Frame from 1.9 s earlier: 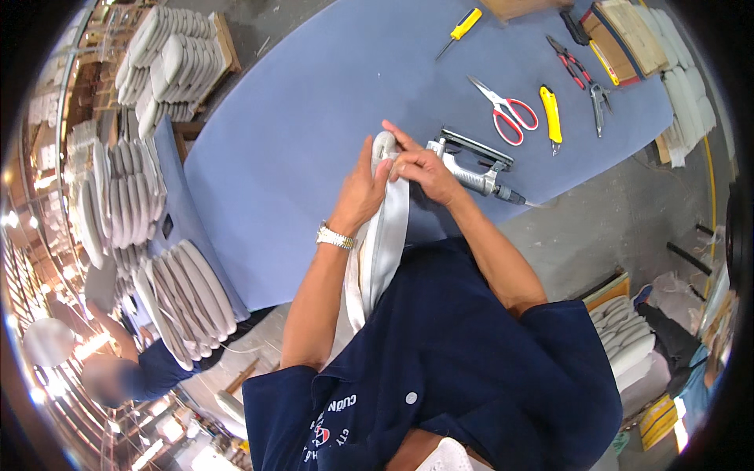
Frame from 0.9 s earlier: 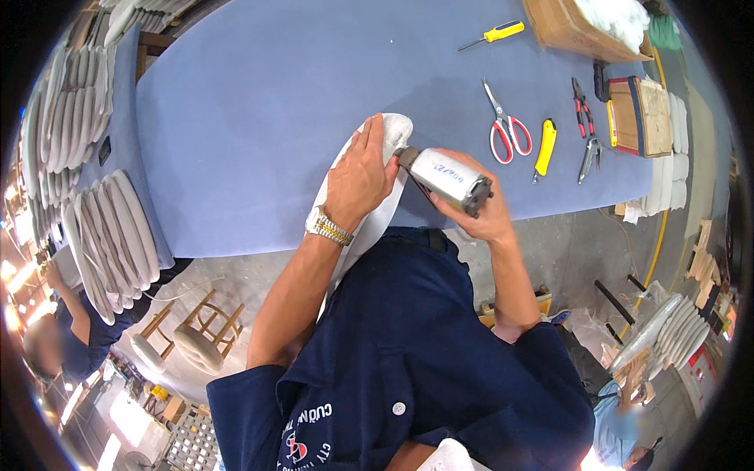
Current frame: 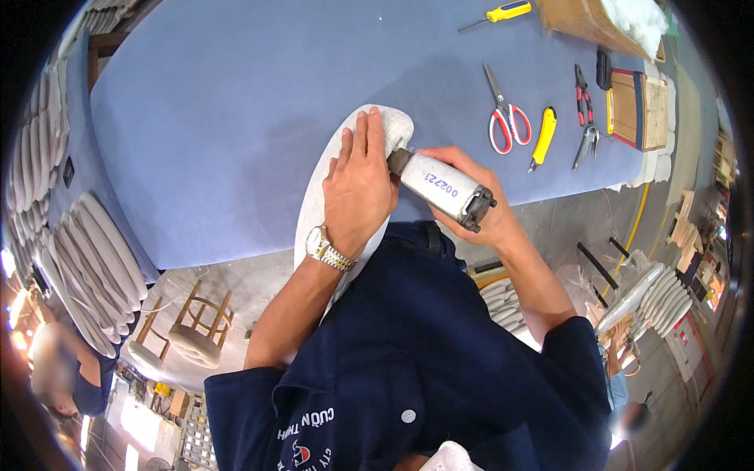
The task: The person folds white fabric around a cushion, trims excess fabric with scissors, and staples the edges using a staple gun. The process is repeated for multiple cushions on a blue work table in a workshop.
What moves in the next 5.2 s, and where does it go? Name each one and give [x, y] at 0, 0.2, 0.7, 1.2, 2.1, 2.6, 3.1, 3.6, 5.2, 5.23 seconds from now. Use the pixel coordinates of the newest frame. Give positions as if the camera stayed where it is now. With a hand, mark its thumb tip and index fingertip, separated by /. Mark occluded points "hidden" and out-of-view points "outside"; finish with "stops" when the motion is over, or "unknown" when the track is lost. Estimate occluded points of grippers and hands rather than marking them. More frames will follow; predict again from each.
light gray fabric-covered cushion: [339, 210] [341, 213] [347, 227] [342, 220] [337, 212] [335, 211] [333, 212] [337, 198] [334, 213] [335, 212]
silver pneumatic staple gun: [441, 187] [437, 188] [440, 190] [441, 193] [436, 199] [435, 204] [430, 216] [430, 219] [419, 233] [419, 232]
left hand: [386, 174]/[371, 111] [389, 170]/[371, 107] [363, 154]/[354, 119] [382, 177]/[348, 132] [382, 180]/[356, 135] [377, 185]/[357, 135] [371, 179]/[352, 135] [375, 188]/[360, 136] [364, 210]/[333, 164] [364, 210]/[333, 164]
right hand: [429, 209]/[423, 155] [427, 206]/[423, 155] [428, 199]/[424, 155] [427, 204]/[428, 154] [426, 210]/[422, 163] [423, 222]/[416, 172] [420, 228]/[415, 181] [418, 239]/[410, 184] [408, 240]/[401, 192] [407, 240]/[400, 192]

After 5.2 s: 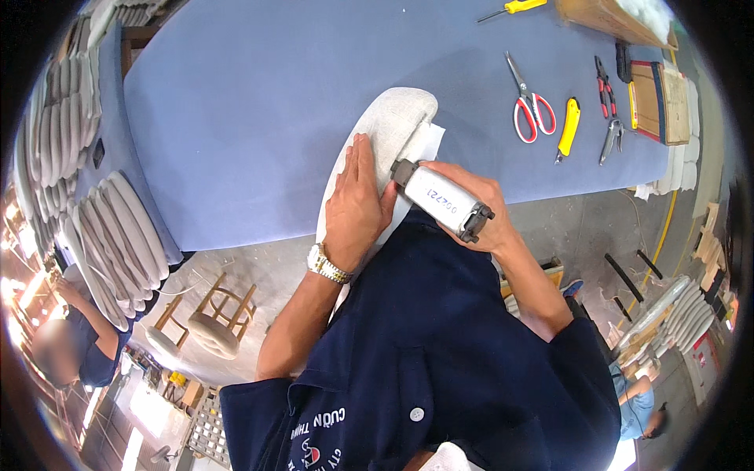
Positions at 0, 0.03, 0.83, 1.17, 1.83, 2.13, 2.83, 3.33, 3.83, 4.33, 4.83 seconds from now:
light gray fabric-covered cushion: [359, 184] [360, 182] [359, 174] [356, 178] [363, 188] [362, 189] [361, 177] [358, 171] [357, 174] [358, 174] [363, 167]
silver pneumatic staple gun: [442, 199] [442, 199] [434, 195] [430, 204] [426, 192] [431, 189] [429, 194] [424, 198] [423, 212] [421, 211] [410, 218]
left hand: [389, 183]/[360, 135] [389, 183]/[360, 135] [381, 181]/[363, 125] [382, 180]/[358, 126] [395, 180]/[376, 111] [346, 151]/[348, 125] [380, 187]/[344, 145] [375, 190]/[343, 145] [371, 197]/[345, 147] [372, 188]/[342, 145] [376, 193]/[344, 148]
right hand: [431, 210]/[425, 160] [430, 210]/[424, 160] [424, 213]/[417, 161] [424, 221]/[417, 168] [420, 214]/[409, 166] [424, 207]/[413, 166] [418, 212]/[409, 166] [418, 212]/[403, 170] [418, 229]/[403, 181] [415, 228]/[398, 180] [406, 245]/[392, 189]

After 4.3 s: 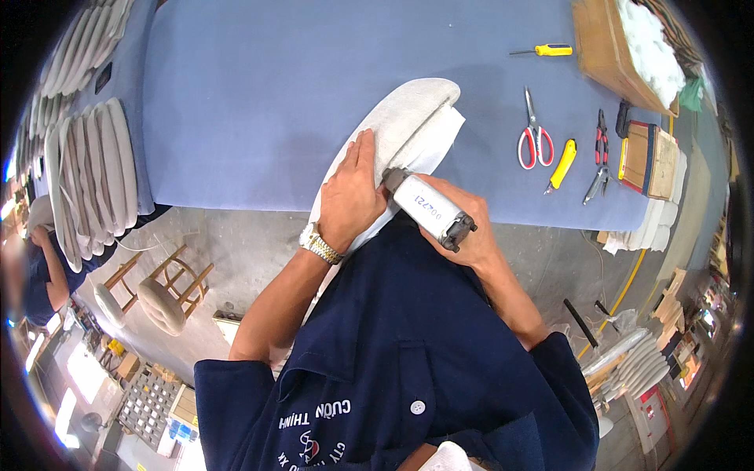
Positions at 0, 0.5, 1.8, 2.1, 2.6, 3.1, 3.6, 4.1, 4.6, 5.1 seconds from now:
light gray fabric-covered cushion: [371, 162] [376, 158] [428, 156] [430, 150] [431, 143] [432, 138] [429, 140] [431, 141] [422, 157] [421, 159]
silver pneumatic staple gun: [429, 208] [416, 214] [488, 172] [487, 182] [484, 193] [482, 194] [481, 203] [476, 209] [485, 190] [476, 192]
left hand: [380, 180]/[363, 131] [380, 186]/[363, 135] [418, 134]/[416, 111] [440, 170]/[421, 118] [429, 171]/[413, 120] [429, 175]/[418, 121] [427, 181]/[420, 126] [427, 183]/[420, 124] [440, 186]/[447, 119] [400, 152]/[403, 128]
right hand: [418, 224]/[414, 174] [406, 239]/[406, 182] [472, 189]/[481, 154] [473, 196]/[480, 158] [472, 206]/[477, 162] [467, 209]/[473, 165] [466, 214]/[468, 171] [464, 220]/[467, 175] [468, 206]/[471, 181] [458, 205]/[461, 170]

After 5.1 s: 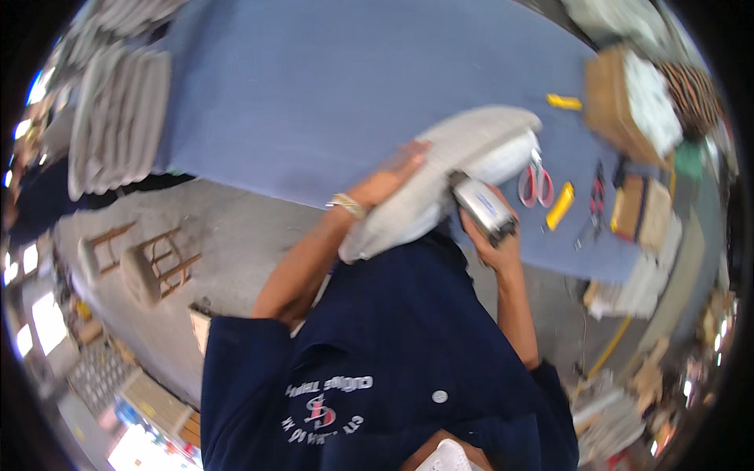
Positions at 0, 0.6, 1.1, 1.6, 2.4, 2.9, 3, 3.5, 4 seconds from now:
light gray fabric-covered cushion: [438, 174] [449, 168] [450, 161] [447, 163] [448, 163] [449, 163] [448, 164] [443, 171] [449, 170]
silver pneumatic staple gun: [483, 208] [469, 221] [470, 219] [469, 228] [463, 234] [456, 237] [457, 237] [459, 218] [460, 218]
left hand: [424, 160]/[428, 146] [426, 196]/[422, 147] [425, 197]/[425, 148] [420, 204]/[429, 153] [420, 209]/[430, 153] [425, 203]/[423, 145] [426, 207]/[431, 148] [420, 175]/[428, 141] [425, 202]/[416, 157]
right hand: [464, 218]/[473, 188] [457, 228]/[468, 191] [458, 227]/[466, 189] [454, 234]/[462, 195] [452, 240]/[456, 203] [444, 247]/[454, 204] [442, 248]/[452, 204] [446, 234]/[452, 196] [448, 230]/[453, 194]

